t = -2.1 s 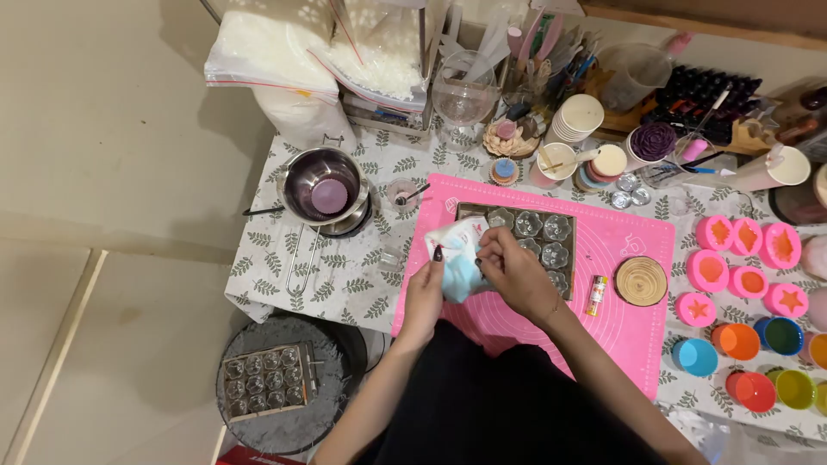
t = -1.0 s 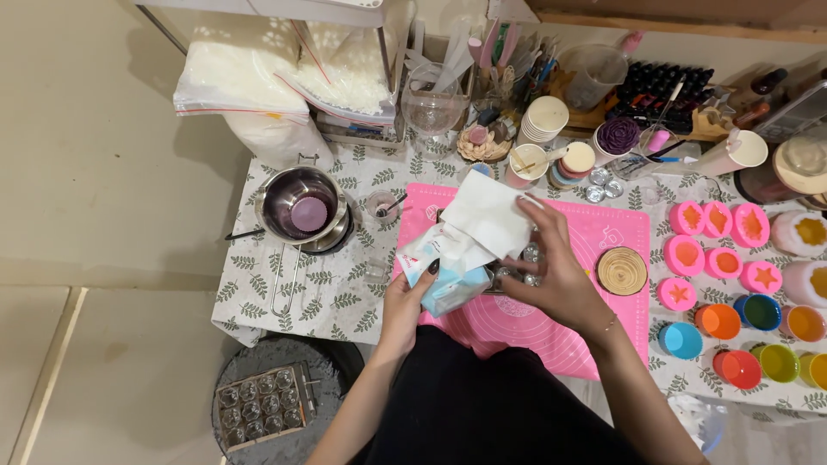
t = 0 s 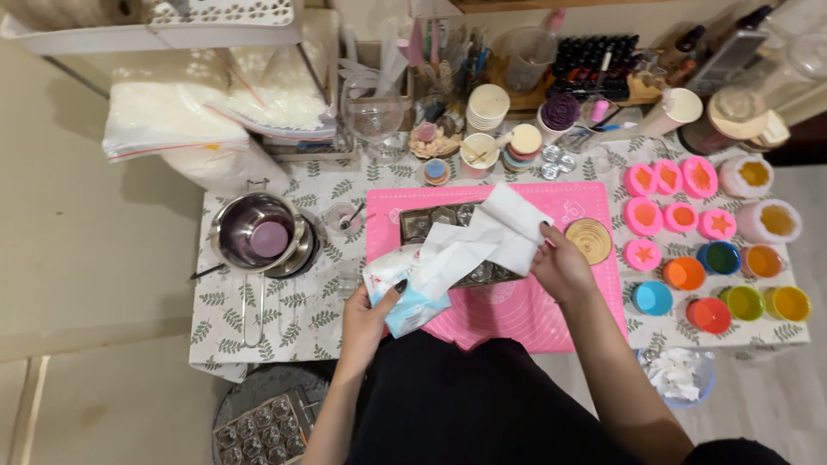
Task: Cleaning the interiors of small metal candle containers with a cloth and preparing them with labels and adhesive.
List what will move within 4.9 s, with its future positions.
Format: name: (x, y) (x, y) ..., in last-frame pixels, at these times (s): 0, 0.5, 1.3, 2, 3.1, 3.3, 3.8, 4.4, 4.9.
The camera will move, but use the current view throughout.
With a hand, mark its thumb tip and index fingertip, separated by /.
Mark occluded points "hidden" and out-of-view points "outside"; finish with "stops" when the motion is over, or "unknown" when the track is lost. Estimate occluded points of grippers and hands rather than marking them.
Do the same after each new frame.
blue and white tissue pack: (406, 291) (424, 276) (368, 190) (334, 173) (367, 264) (372, 266) (331, 148) (345, 179) (358, 185)
white tissue sheet: (514, 226) (557, 218) (531, 208) stops
left hand: (398, 289)/(398, 278) (417, 277)/(419, 266) (362, 278)/(349, 253) (328, 296)/(329, 279) (340, 260)/(372, 238) (347, 255)/(379, 240) (325, 312)/(345, 291) (317, 323)/(331, 303) (236, 354)/(250, 339)
right hand: (544, 227)/(532, 225) (530, 249)/(530, 218) (392, 184)/(391, 173) (348, 149)/(338, 138) (399, 253)/(391, 273) (394, 281)/(367, 272) (343, 148)/(334, 151) (343, 150)/(343, 152) (348, 257)/(340, 249)

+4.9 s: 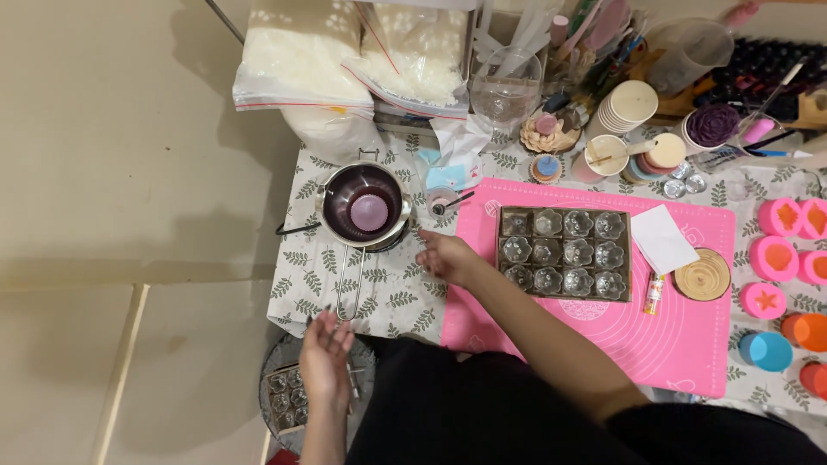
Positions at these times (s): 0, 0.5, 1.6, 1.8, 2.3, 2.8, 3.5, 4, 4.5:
white tissue sheet: (663, 239) (663, 239) (663, 239) (663, 239) (663, 239) (667, 239) (664, 226) (677, 221) (708, 235)
left hand: (314, 324)/(325, 310) (304, 336)/(309, 326) (357, 289)/(342, 282) (352, 290)/(338, 285) (351, 292)/(290, 271) (454, 317)/(451, 294) (617, 286)/(612, 261) (635, 294)/(630, 276) (669, 249)/(666, 243)
right hand: (428, 245)/(419, 234) (412, 246)/(407, 232) (487, 287)/(477, 283) (479, 285)/(468, 280) (450, 291)/(456, 267) (672, 261)/(678, 259) (651, 252)/(663, 245) (678, 239)/(679, 235) (687, 267)/(676, 254)

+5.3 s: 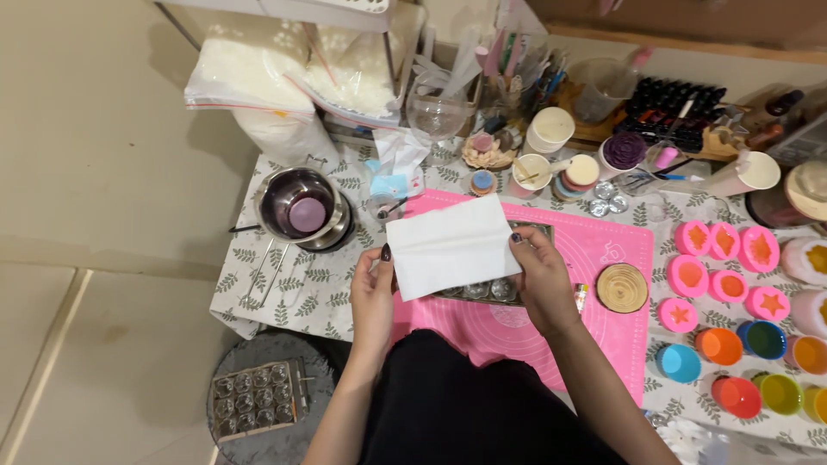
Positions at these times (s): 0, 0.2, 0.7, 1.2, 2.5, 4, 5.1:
white tissue sheet: (451, 247) (433, 262) (440, 258) (343, 260) (434, 230) (535, 242) (529, 262)
small clear glass candle cup: (377, 273) (377, 273) (377, 273) hidden (456, 257) (490, 244) (475, 249)
left hand: (388, 258)/(395, 253) (375, 271)/(382, 260) (400, 321)/(400, 311) (358, 333)/(357, 327) (428, 273)/(436, 246) (494, 285)/(458, 239) (482, 281)/(464, 228)
right hand: (515, 241)/(508, 237) (494, 243)/(485, 236) (453, 265)/(450, 264) (362, 287)/(361, 254) (474, 242)/(451, 233) (535, 248)/(499, 230) (512, 252)/(481, 230)

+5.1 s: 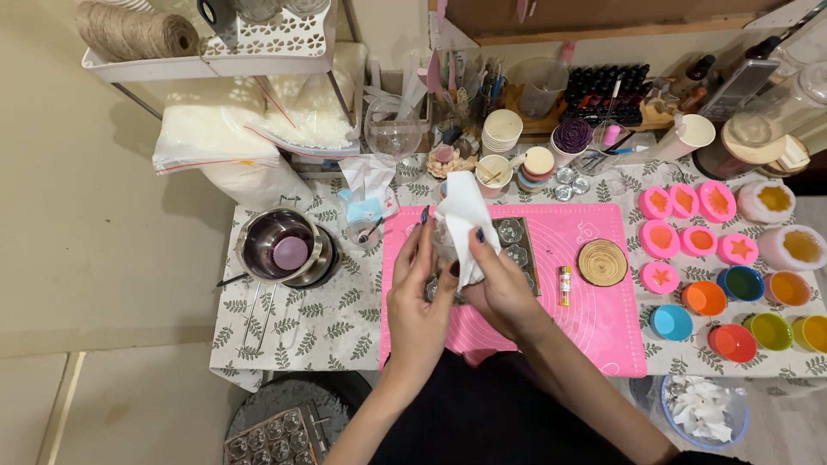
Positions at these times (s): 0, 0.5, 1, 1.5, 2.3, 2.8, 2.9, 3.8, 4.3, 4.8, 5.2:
white tissue sheet: (467, 220) (446, 220) (438, 208) (406, 194) (572, 151) (599, 241) (587, 250) (501, 211) stops
small clear glass candle cup: (446, 242) (434, 248) (414, 241) (416, 233) (470, 245) (444, 241) (439, 250) (420, 232) (408, 211) (422, 217) (421, 223)
small metal spoon: hidden hidden hidden hidden hidden hidden hidden (500, 181) (498, 161) (456, 217) (438, 225)
left hand: (454, 265)/(428, 221) (462, 255)/(419, 223) (388, 241)/(422, 216) (420, 245)/(419, 218) (452, 244)/(473, 229) (421, 245)/(448, 229) (444, 257)/(444, 232) (441, 240)/(416, 207) (431, 219)/(403, 192) (451, 219)/(409, 194) (448, 228)/(407, 202)
right hand: (476, 234)/(446, 222) (470, 243)/(448, 234) (497, 237)/(472, 231) (440, 257)/(452, 210) (498, 223)/(487, 214) (571, 274)/(575, 266) (545, 278)/(566, 266) (506, 174)/(508, 161) (514, 161)/(526, 155) (485, 236)/(472, 212) (468, 266)/(450, 235)

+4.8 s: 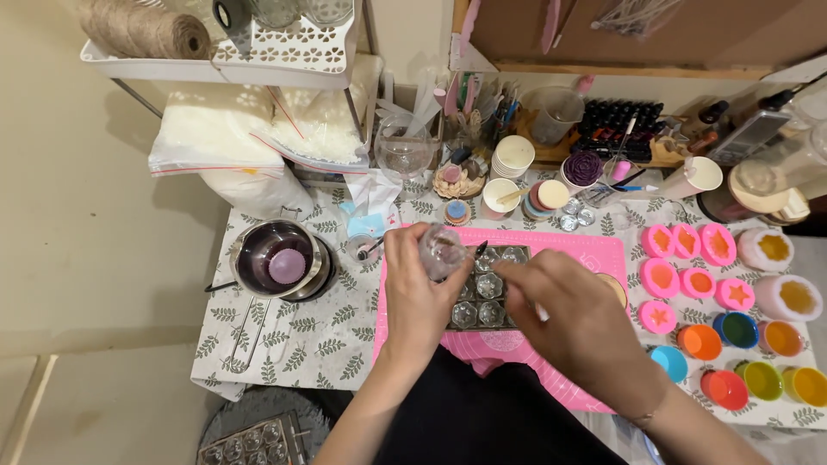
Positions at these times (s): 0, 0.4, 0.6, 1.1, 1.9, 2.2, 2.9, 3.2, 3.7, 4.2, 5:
small metal spoon: (485, 262) (467, 273) (462, 280) (475, 273) (470, 277) (477, 277) (485, 279) (482, 277) (487, 272) stops
right hand: (513, 286)/(503, 261) (495, 319)/(481, 287) (499, 328)/(478, 292) (512, 313)/(500, 286) (514, 328)/(489, 291) (529, 334)/(496, 290) (524, 326)/(502, 288) (519, 316)/(500, 280) (528, 306)/(513, 275) (551, 296)/(534, 278) (552, 301)/(530, 275)

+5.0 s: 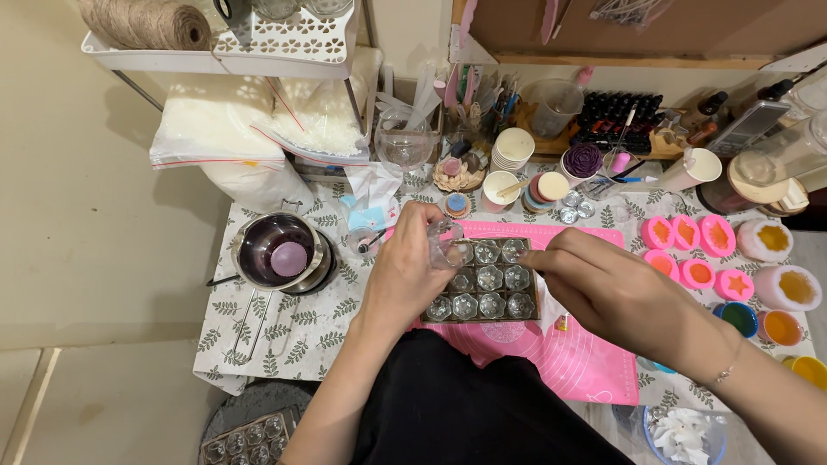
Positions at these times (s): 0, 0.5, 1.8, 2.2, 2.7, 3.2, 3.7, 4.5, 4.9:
small clear glass candle cup: (445, 243) (444, 245) (444, 252) (418, 257) (311, 254) (245, 248) (208, 237) (211, 261) (241, 277)
small metal spoon: (491, 252) (483, 251) (467, 245) (447, 259) (320, 247) (256, 241) (294, 251) (364, 229) (367, 236)
left hand: (461, 249)/(435, 217) (453, 258)/(435, 220) (459, 255)/(433, 227) (439, 259)/(410, 231) (327, 252)/(301, 229) (248, 249)/(240, 229) (215, 243)/(194, 220) (239, 260)/(201, 249) (275, 276)/(239, 259)
right hand: (549, 283)/(528, 257) (539, 274)/(522, 256) (529, 272)/(508, 254) (503, 301)/(471, 269) (363, 250)/(347, 242) (280, 248)/(262, 240) (324, 273)/(312, 257) (378, 246)/(381, 236) (375, 236)/(380, 230)

